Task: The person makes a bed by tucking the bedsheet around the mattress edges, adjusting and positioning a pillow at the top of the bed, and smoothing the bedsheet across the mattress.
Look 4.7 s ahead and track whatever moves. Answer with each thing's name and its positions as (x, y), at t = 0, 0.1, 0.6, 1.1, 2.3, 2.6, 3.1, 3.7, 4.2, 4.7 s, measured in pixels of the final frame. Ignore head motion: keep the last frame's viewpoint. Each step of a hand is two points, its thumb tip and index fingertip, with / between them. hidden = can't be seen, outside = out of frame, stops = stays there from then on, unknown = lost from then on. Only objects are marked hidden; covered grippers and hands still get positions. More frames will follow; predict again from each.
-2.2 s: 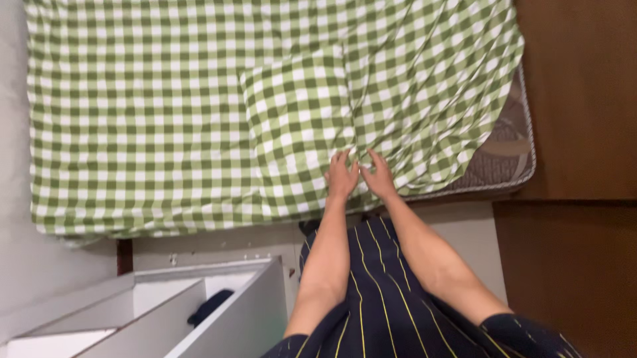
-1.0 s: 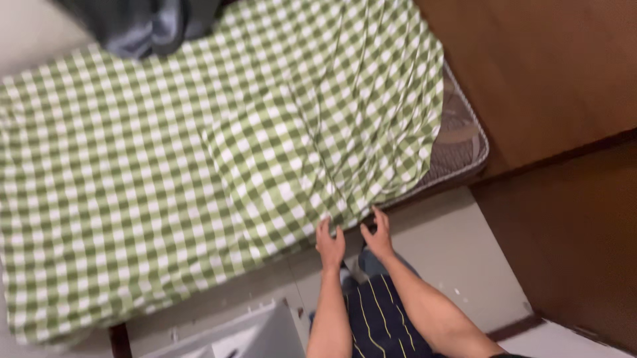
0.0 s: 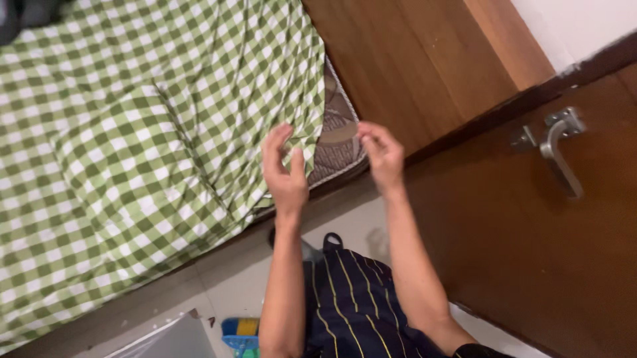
green checkered bedsheet: (110, 114) (110, 114) (110, 114) (110, 114) (168, 142) (112, 124) (104, 126) (108, 122) (116, 112) (112, 134)
left hand: (296, 148)/(285, 125) (272, 95)/(257, 67) (291, 60)/(283, 48) (277, 140)/(269, 140) (281, 155)/(270, 152) (297, 146)/(277, 134) (309, 139)/(302, 138) (326, 149)/(325, 149) (324, 157)/(318, 155) (295, 170)/(293, 169)
right hand: (364, 136)/(361, 125) (385, 95)/(381, 84) (304, 61)/(305, 46) (302, 109)/(303, 106) (297, 131)/(301, 129) (295, 122)/(295, 121) (312, 119)/(311, 116) (334, 122)/(327, 121) (327, 134)/(325, 131) (311, 156)/(313, 149)

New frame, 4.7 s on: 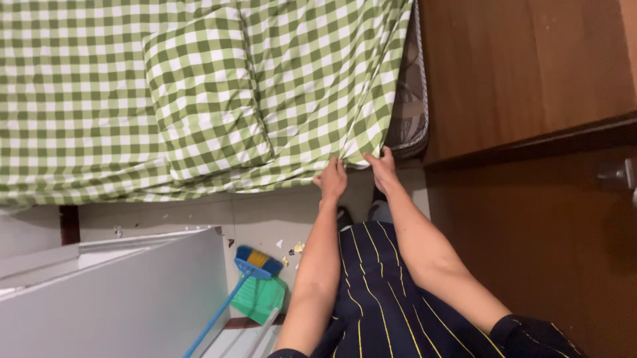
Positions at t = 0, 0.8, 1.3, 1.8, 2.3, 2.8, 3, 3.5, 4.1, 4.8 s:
green checkered bedsheet: (179, 65) (194, 59) (223, 99) (208, 111) (189, 91) (152, 54) (156, 51) (163, 57) (193, 56) (243, 62)
left hand: (341, 162)/(340, 160) (353, 149)/(351, 146) (337, 139)/(332, 137) (328, 142)/(324, 141) (297, 132)/(298, 136) (284, 121)/(283, 123) (296, 130)/(289, 124) (323, 151)/(318, 147) (367, 140)/(356, 127) (419, 160)/(407, 142)
right hand: (364, 154)/(369, 146) (353, 142)/(353, 139) (367, 128)/(362, 127) (357, 122)/(355, 117) (322, 108)/(326, 106) (323, 117)/(330, 120) (333, 129)/(338, 132) (353, 143)/(350, 140) (383, 126)/(378, 125) (424, 135)/(416, 137)

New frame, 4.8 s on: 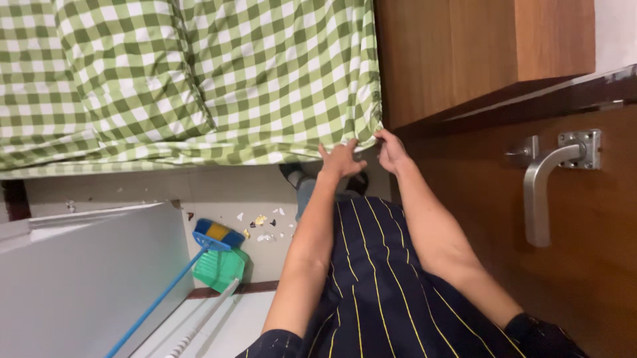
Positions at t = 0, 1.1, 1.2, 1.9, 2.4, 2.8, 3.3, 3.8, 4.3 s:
green checkered bedsheet: (164, 55) (158, 38) (160, 37) (153, 49) (200, 83) (227, 81) (258, 80) (270, 83) (277, 90)
left hand: (364, 162)/(355, 141) (334, 173)/(334, 156) (335, 175)/(336, 153) (341, 173)/(342, 145) (370, 169)/(363, 141) (374, 170)/(369, 144) (374, 155)/(370, 134) (374, 157)/(373, 140) (374, 157)/(376, 145)
right hand: (375, 132)/(370, 132) (366, 136)/(354, 136) (361, 139)/(353, 138) (362, 129)/(358, 126) (391, 121)/(383, 120) (391, 125)/(390, 131) (390, 132)/(386, 140) (386, 140)/(379, 140) (389, 145)/(383, 146)

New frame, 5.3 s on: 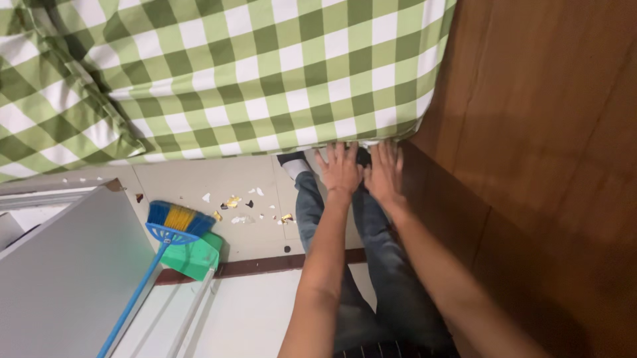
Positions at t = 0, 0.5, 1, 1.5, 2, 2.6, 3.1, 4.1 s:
green checkered bedsheet: (219, 65) (219, 75) (214, 73) (212, 70) outside stops
left hand: (361, 168)/(354, 140) (361, 170)/(348, 141) (358, 152)/(349, 138) (360, 159)/(356, 133) (340, 225)/(329, 195) outside outside outside
right hand: (367, 169)/(375, 142) (364, 152)/(367, 135) (376, 160)/(370, 140) (361, 139)/(368, 125) (359, 202)/(358, 178) (269, 319)/(248, 285) outside outside

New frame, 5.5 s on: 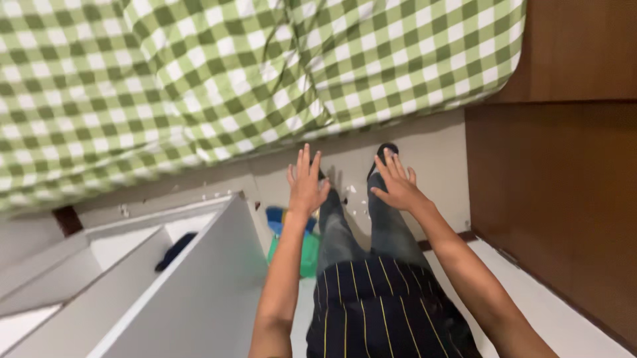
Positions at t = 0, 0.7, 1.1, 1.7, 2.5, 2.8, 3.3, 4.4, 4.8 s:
green checkered bedsheet: (234, 60) (307, 18) (312, 34) (301, 73) (300, 89) (301, 82) (313, 78) (165, 41) (165, 41)
left hand: (327, 185)/(317, 155) (352, 49)/(337, 28) (370, 94)/(360, 76) (360, 157)/(358, 139) (346, 141)/(337, 144) (353, 153)/(344, 139) (368, 143)/(357, 138) (330, 192)/(316, 174) (266, 223)/(246, 209)
right hand: (374, 191)/(378, 157) (359, 56)/(371, 20) (374, 100)/(387, 72) (381, 139)/(402, 122) (352, 135)/(358, 120) (364, 146)/(366, 136) (378, 152)/(382, 131) (371, 175)/(369, 155) (310, 184)/(301, 159)

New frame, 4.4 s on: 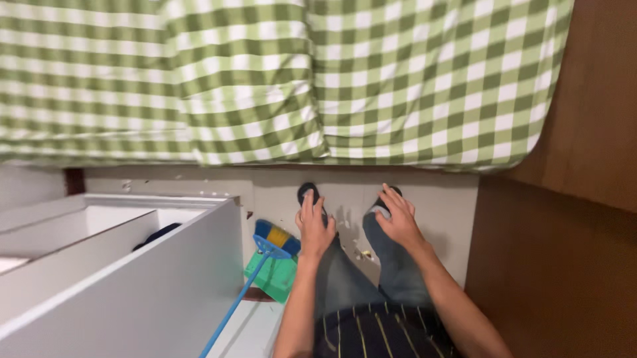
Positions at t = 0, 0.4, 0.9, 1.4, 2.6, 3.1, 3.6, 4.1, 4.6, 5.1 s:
green checkered pillow: (244, 70) (244, 70) (244, 70) (244, 70) (192, 19) (190, 16) (190, 19) (196, 27) (208, 30) (187, 20)
left hand: (332, 219)/(323, 198) (260, 235)/(244, 216) (182, 164)/(169, 144) (196, 115)/(187, 94) (204, 94)/(202, 87) (196, 84)/(196, 79) (200, 82)/(200, 78) (198, 99)/(189, 75) (200, 109)/(195, 90) (197, 90)/(183, 72)
right hand: (377, 213)/(380, 192) (314, 207)/(311, 180) (251, 145)/(252, 118) (251, 122)/(263, 98) (249, 106)/(244, 73) (249, 84)/(250, 81) (248, 81)/(247, 77) (254, 102)/(248, 72) (265, 97)/(262, 79) (255, 78)/(246, 67)

